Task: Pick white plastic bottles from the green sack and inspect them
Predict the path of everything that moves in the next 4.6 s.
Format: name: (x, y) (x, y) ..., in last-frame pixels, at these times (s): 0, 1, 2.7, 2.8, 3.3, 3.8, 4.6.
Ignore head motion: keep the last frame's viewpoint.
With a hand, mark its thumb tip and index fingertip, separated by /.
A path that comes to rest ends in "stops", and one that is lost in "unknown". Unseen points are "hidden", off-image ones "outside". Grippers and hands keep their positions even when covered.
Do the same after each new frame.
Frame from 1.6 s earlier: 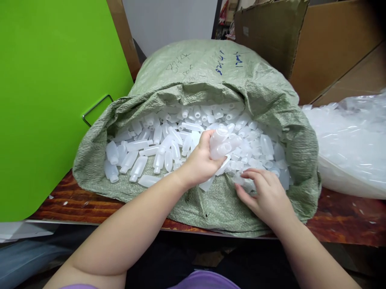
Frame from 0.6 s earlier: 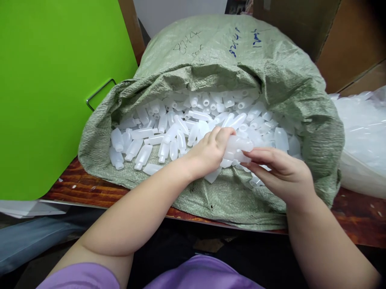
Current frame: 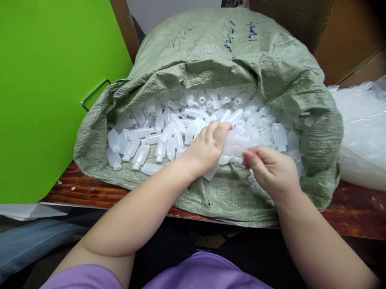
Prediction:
small translucent bottle cap: hidden hidden hidden (278, 186) (248, 201) stops
left hand: (222, 141)/(230, 130) (229, 144)/(234, 135) (232, 256)/(229, 234) (215, 268)/(217, 252) (122, 137)/(112, 134) unknown
right hand: (242, 156)/(242, 160) (238, 156)/(238, 154) (282, 174)/(277, 158) (271, 196)/(263, 177) (244, 209)/(239, 192) stops

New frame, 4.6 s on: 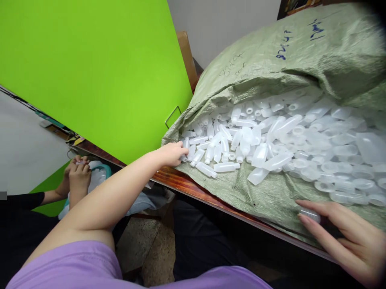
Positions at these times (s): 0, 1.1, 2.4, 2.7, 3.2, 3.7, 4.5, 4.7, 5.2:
small translucent bottle cap: (309, 215) (307, 215) (306, 216) (306, 216) (316, 209) (292, 219) (286, 211) hidden hidden
bunch of white plastic bottles: (185, 149) (182, 148) (182, 145) (185, 141) (184, 142) (266, 211) (261, 205) (264, 207) (263, 204)
left hand: (179, 160)/(185, 157) (183, 141)/(179, 137) (180, 151)/(176, 144) (186, 145)/(184, 139) (189, 150)/(184, 141) (257, 210)/(272, 201) (254, 208)/(265, 199) stops
right hand: (302, 225)/(296, 206) (301, 225)/(295, 207) (301, 224)/(294, 207) (300, 224)/(293, 206) (309, 218)/(308, 198) (300, 231)/(284, 215) (291, 220)/(291, 213) (291, 213)/(289, 213) (283, 211)/(280, 201)

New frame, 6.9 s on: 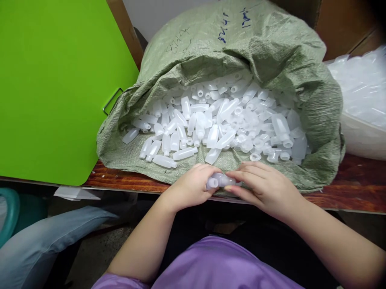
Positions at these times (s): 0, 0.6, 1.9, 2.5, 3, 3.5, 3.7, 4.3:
left hand: (217, 186)/(222, 177) (218, 185)/(222, 177) (219, 186)/(221, 176) (216, 185)/(221, 167) (214, 187)/(216, 155) (214, 190)/(216, 154) (217, 191)/(217, 154) (216, 190)/(220, 158)
right hand: (229, 187)/(227, 175) (234, 190)/(224, 185) (227, 183)/(225, 174) (252, 159)/(258, 153) (231, 197)/(222, 182) (226, 203)/(217, 198) (220, 199)/(216, 184) (221, 201)/(218, 181)

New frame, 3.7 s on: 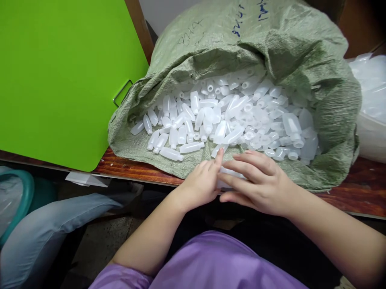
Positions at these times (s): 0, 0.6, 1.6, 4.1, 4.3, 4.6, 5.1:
white plastic bottle: (171, 154) (171, 154) (171, 154) (171, 154) (171, 154) (175, 155) (182, 159)
small translucent bottle cap: hidden hidden hidden (293, 152) (303, 152) (286, 168) (259, 170)
left hand: (222, 185)/(226, 148) (222, 184)/(228, 153) (223, 187)/(231, 157) unknown
right hand: (227, 192)/(224, 177) (228, 194)/(226, 174) (225, 190)/(224, 176) (291, 158)/(285, 143) (303, 160)/(296, 144) (281, 172)/(278, 160) (255, 179)/(257, 161)

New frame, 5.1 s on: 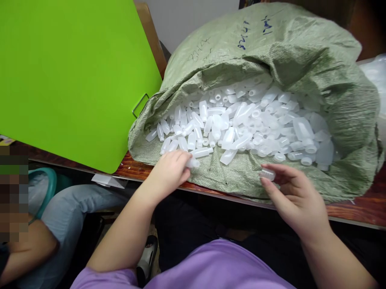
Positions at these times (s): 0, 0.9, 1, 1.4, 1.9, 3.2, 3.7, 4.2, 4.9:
white plastic bottle: (192, 163) (231, 210) (231, 203) (238, 217) (236, 213) (226, 210) (232, 214) (227, 213) (222, 216)
small translucent bottle cap: (268, 173) (243, 213) hidden hidden hidden hidden hidden hidden hidden
white plastic bottle: hidden hidden hidden hidden hidden (249, 222) (250, 212) (242, 209) (236, 208)
left hand: (187, 168)/(192, 159) (233, 225)/(229, 219) (236, 219)/(228, 215) (237, 226)/(230, 224) (237, 223)/(233, 222) (250, 243)/(253, 222) (232, 216)/(247, 203) (231, 220)/(239, 214) (214, 209)/(225, 199)
right hand: (263, 183)/(265, 165) (245, 215)/(250, 217) (245, 221)/(239, 201) (252, 216)/(244, 216) (243, 220)/(241, 218) (274, 234)/(256, 222) (262, 213)/(256, 209) (247, 211)/(246, 213) (243, 215)/(244, 210)

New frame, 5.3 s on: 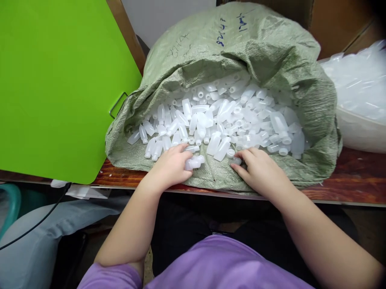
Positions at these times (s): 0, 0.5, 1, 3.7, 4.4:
white plastic bottle: (193, 163) (204, 210) (195, 206) hidden hidden
white plastic bottle: (198, 160) (215, 200) (208, 216) hidden hidden
white plastic bottle: (192, 149) (210, 174) (224, 229) hidden hidden
small translucent bottle cap: (237, 161) (236, 172) hidden hidden hidden
left hand: (186, 169)/(192, 160) (204, 199)/(209, 188) (206, 253)/(211, 238) (232, 215)/(232, 210) (163, 141)/(162, 135)
right hand: (234, 164)/(237, 158) (234, 182)/(229, 169) (254, 258)/(238, 247) (269, 171)/(266, 165) (238, 155)/(238, 145)

